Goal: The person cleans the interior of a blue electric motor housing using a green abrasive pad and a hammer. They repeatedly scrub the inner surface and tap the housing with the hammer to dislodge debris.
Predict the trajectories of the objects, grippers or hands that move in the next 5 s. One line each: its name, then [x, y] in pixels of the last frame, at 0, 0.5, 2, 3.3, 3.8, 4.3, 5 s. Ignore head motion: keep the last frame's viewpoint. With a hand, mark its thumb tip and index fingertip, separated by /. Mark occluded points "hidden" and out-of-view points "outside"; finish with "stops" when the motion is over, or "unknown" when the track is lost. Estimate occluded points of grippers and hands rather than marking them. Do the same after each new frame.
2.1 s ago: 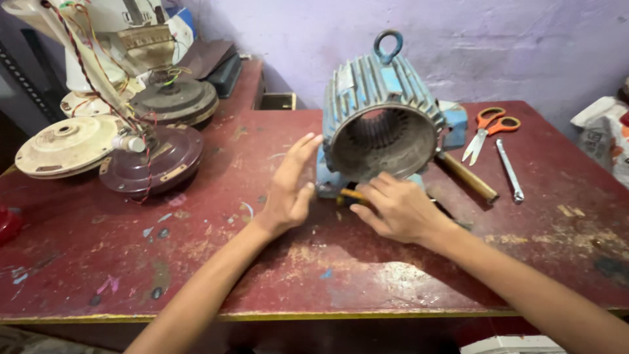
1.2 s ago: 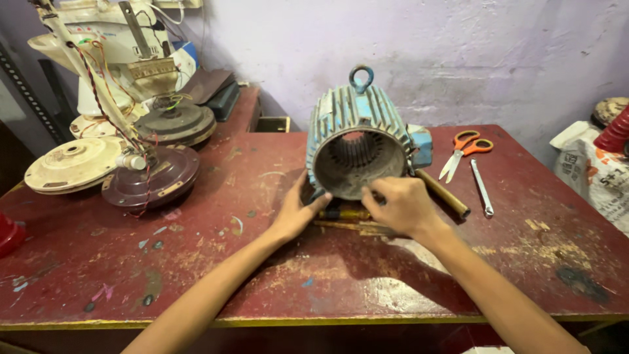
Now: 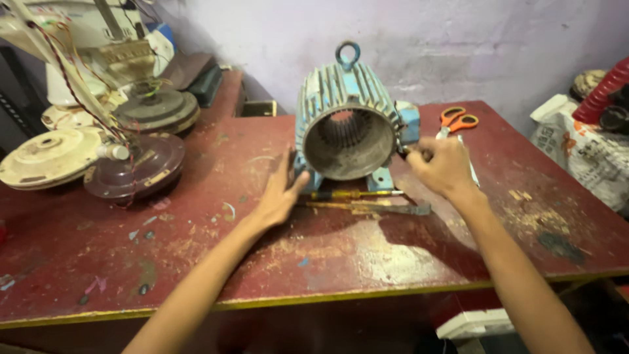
green abrasive pad: hidden [409, 185] [370, 108] [365, 113] [357, 110] [380, 110] [380, 113]
left hand: [306, 175]/[286, 146] [319, 186]/[286, 146] [316, 123]/[315, 95] stops
right hand: [416, 152]/[421, 154] [422, 189]/[418, 180] [365, 106]/[372, 104] [353, 103]/[368, 107] [355, 102]/[366, 109] [374, 100]/[385, 105] [377, 105]/[386, 110]

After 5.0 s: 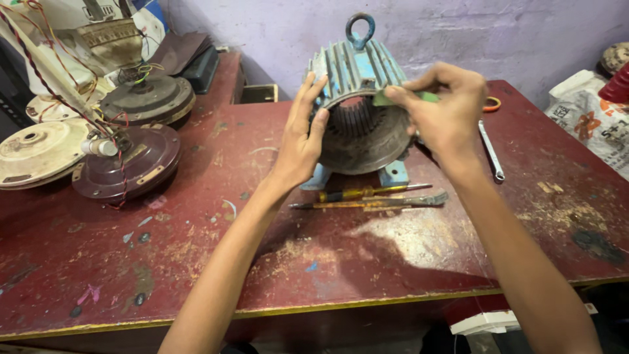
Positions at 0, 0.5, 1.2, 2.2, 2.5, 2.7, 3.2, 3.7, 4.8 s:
green abrasive pad: [401, 98] [415, 103] [430, 143] [366, 174] [385, 174] [382, 171] [343, 174] [309, 157] [411, 95]
left hand: [325, 110]/[323, 77] [326, 110]/[324, 78] [324, 111]/[323, 77] [307, 108]/[301, 72] [311, 111]/[304, 73] [312, 111]/[307, 73] [309, 110]/[307, 74] [253, 90]/[306, 85] [273, 118]/[274, 120]
right hand: [397, 89]/[408, 95] [408, 95]/[422, 95] [407, 143]/[422, 140] [363, 176]/[365, 172] [387, 170]/[385, 168] [387, 171]/[383, 168] [346, 177]/[347, 168] [312, 133]/[315, 142] [413, 74]/[420, 69]

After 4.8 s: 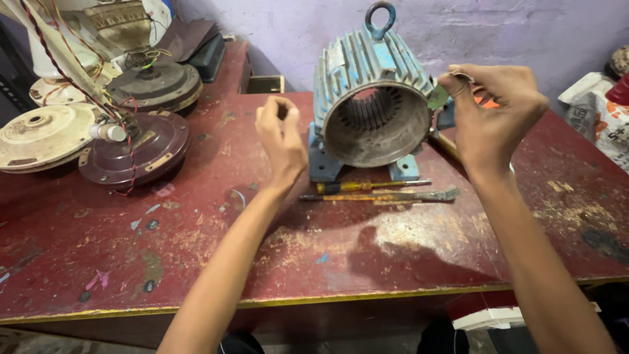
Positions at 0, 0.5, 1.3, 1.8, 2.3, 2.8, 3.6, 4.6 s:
green abrasive pad: [439, 95] [403, 97] [360, 114] [378, 89] [356, 103] [338, 124] [411, 97] [446, 140]
left hand: [293, 112]/[293, 114] [306, 121]/[304, 121] [307, 119]/[306, 120] [308, 121]/[306, 123] [309, 124]/[308, 120] [305, 122]/[303, 120] [309, 125]/[308, 123] [307, 137]/[299, 142]
right hand: [443, 73]/[451, 68] [389, 90]/[399, 71] [344, 122]/[356, 98] [367, 105]/[372, 84] [346, 117]/[351, 92] [335, 124]/[337, 104] [411, 112]/[420, 93] [431, 152]/[436, 134]

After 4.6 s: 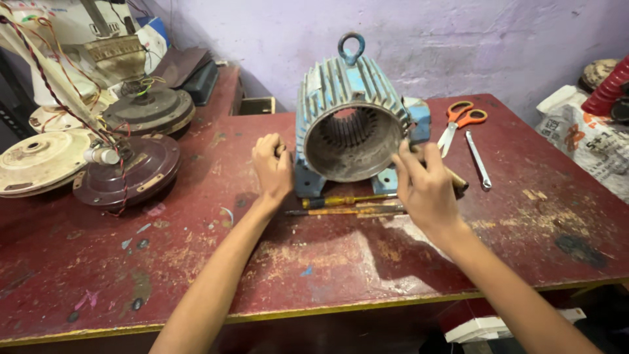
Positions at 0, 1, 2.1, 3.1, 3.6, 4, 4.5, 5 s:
green abrasive pad: [409, 148] [345, 188] [312, 115] [370, 189] [375, 195] [380, 201] stops
long orange-handled paintbrush: [360, 209] [360, 209] [360, 209] [360, 209] [355, 212] [524, 155] [492, 214] [421, 213]
left hand: [286, 151]/[278, 156] [289, 147]/[282, 152] [269, 136]/[267, 142] [293, 130]/[285, 111] [317, 142]/[286, 107] [317, 144]/[289, 108] [315, 143]/[287, 109] [305, 137]/[289, 109]
right hand: [396, 159]/[399, 143] [346, 193]/[342, 189] [317, 133]/[311, 118] [348, 215]/[346, 193] [366, 214]/[362, 205] [469, 150]/[486, 138] [426, 182]/[429, 180] [381, 181]/[387, 175]

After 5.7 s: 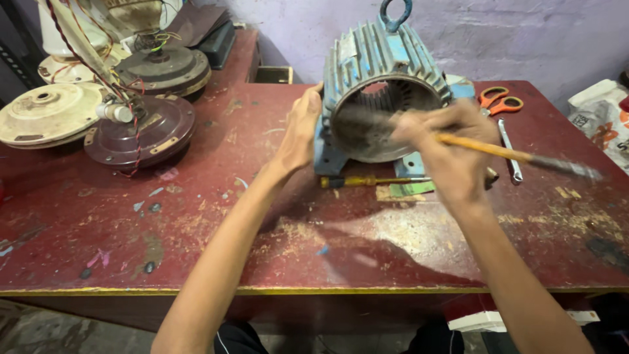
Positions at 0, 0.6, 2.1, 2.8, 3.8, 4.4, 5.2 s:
green abrasive pad: [412, 188] [412, 188] [412, 188] [412, 188] [412, 188] [393, 187] [413, 190]
long orange-handled paintbrush: [472, 145] [428, 156] [485, 135] [496, 100] [385, 208] stops
left hand: [313, 96]/[326, 80] [302, 89]/[300, 75] [311, 94]/[316, 83] [301, 95]/[301, 88] [315, 118]/[314, 123] [339, 127]/[313, 83] [339, 129]/[321, 84]
right hand: [404, 129]/[422, 135] [386, 138]/[398, 144] [400, 139]/[414, 143] [429, 114]/[448, 119] [372, 178]/[378, 176] [372, 196]/[389, 182] [402, 199]/[405, 192]

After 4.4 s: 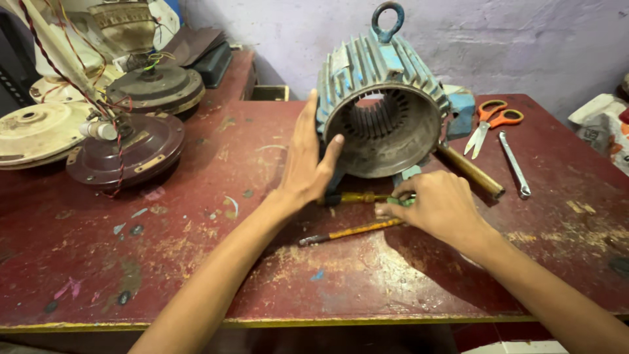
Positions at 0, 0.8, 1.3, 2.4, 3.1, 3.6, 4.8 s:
green abrasive pad: [401, 201] [426, 204] [441, 166] [351, 155] [354, 159] [366, 165] [356, 158]
right hand: [378, 212]/[397, 196] [412, 214]/[415, 206] [441, 145]/[430, 153] [364, 170]/[356, 163] [367, 167]/[358, 164] [370, 172]/[352, 163] [359, 164]/[352, 158]

